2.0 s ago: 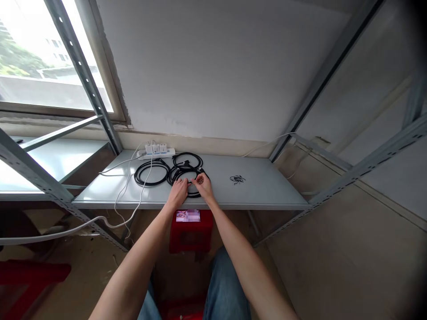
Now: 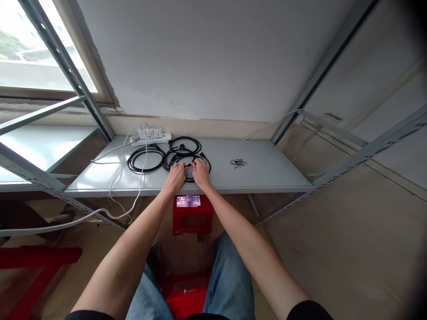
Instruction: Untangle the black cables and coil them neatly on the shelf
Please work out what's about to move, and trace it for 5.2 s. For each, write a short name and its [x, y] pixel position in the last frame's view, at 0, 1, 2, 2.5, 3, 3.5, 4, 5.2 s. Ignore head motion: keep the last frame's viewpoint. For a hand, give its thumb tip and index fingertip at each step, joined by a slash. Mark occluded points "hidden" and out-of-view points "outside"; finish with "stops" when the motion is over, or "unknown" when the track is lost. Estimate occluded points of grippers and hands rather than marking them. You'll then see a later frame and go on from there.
right hand: [192, 163]/[191, 166] [196, 161]/[192, 162] [191, 158]/[195, 165] [194, 159]/[195, 165] [195, 162]/[192, 166] [192, 161]/[191, 166] [189, 166]/[188, 163] [185, 168]/[190, 173]

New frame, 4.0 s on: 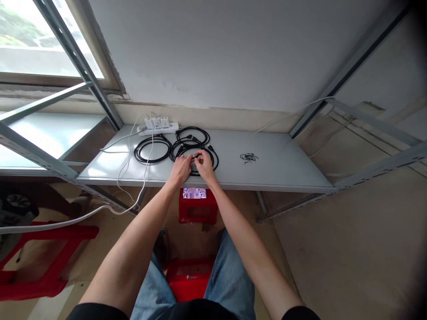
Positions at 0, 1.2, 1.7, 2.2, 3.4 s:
right hand: [196, 159]/[195, 156] [192, 160]/[197, 166] [199, 161]/[196, 163] [198, 161]/[199, 164] [248, 158]/[245, 159]

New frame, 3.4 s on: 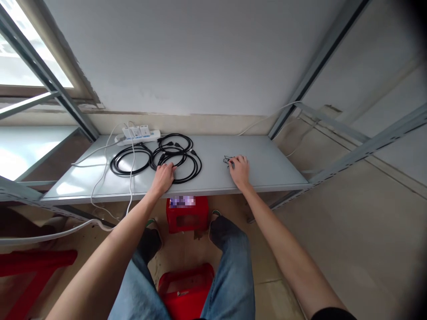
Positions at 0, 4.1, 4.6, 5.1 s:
left hand: [174, 167]/[175, 171] [153, 171]/[153, 162] [153, 173]/[154, 165] [153, 173]/[156, 165]
right hand: [230, 162]/[228, 163] outside unknown

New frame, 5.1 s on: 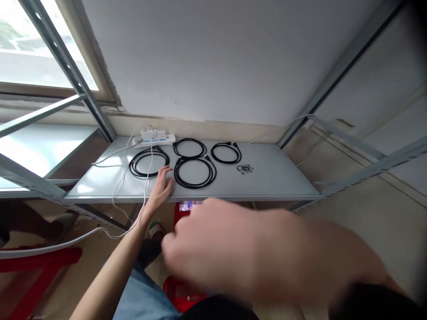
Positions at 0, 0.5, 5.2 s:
left hand: [170, 178]/[172, 170] [178, 181]/[181, 175] [174, 181]/[177, 173]
right hand: [182, 235]/[184, 247] [216, 169]/[211, 167] unknown

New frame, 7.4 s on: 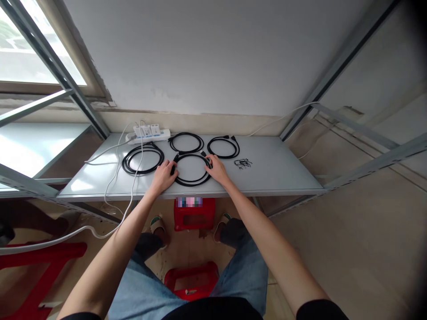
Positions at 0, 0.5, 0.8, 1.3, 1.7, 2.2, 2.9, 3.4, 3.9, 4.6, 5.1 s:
large coiled black cable: [192, 169] [192, 169] [192, 169] [195, 170] [197, 170] [195, 169] [195, 167] [196, 142] [197, 154] stops
left hand: [176, 170]/[177, 167] [176, 170]/[177, 167] [176, 170]/[177, 167] [178, 168]/[179, 165] [187, 174]/[185, 170] [194, 187]/[193, 179] [192, 183]/[183, 184] [187, 159]/[181, 161] [198, 167]/[198, 164] [196, 165]/[194, 168] [197, 166]/[193, 169]
right hand: [206, 166]/[204, 160] [206, 166]/[205, 161] [206, 166]/[205, 162] [213, 162]/[209, 158] [214, 162]/[212, 158] [212, 162]/[208, 161] [197, 183]/[205, 181] [202, 159]/[203, 160] [197, 165]/[198, 163] [223, 158]/[220, 157] [241, 162]/[239, 163]

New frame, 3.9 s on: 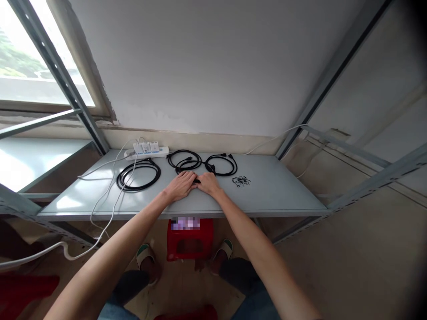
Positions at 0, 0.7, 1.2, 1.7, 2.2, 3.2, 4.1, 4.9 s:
black twist tie: hidden hidden hidden hidden [248, 178] [196, 177] [198, 169] [199, 168]
right hand: [195, 183]/[196, 180] [221, 175]/[218, 175] [240, 180]/[238, 181] [239, 179]/[238, 182] [244, 174]/[246, 177] [193, 172]/[197, 175] [195, 165]/[199, 170] [195, 164]/[198, 168]

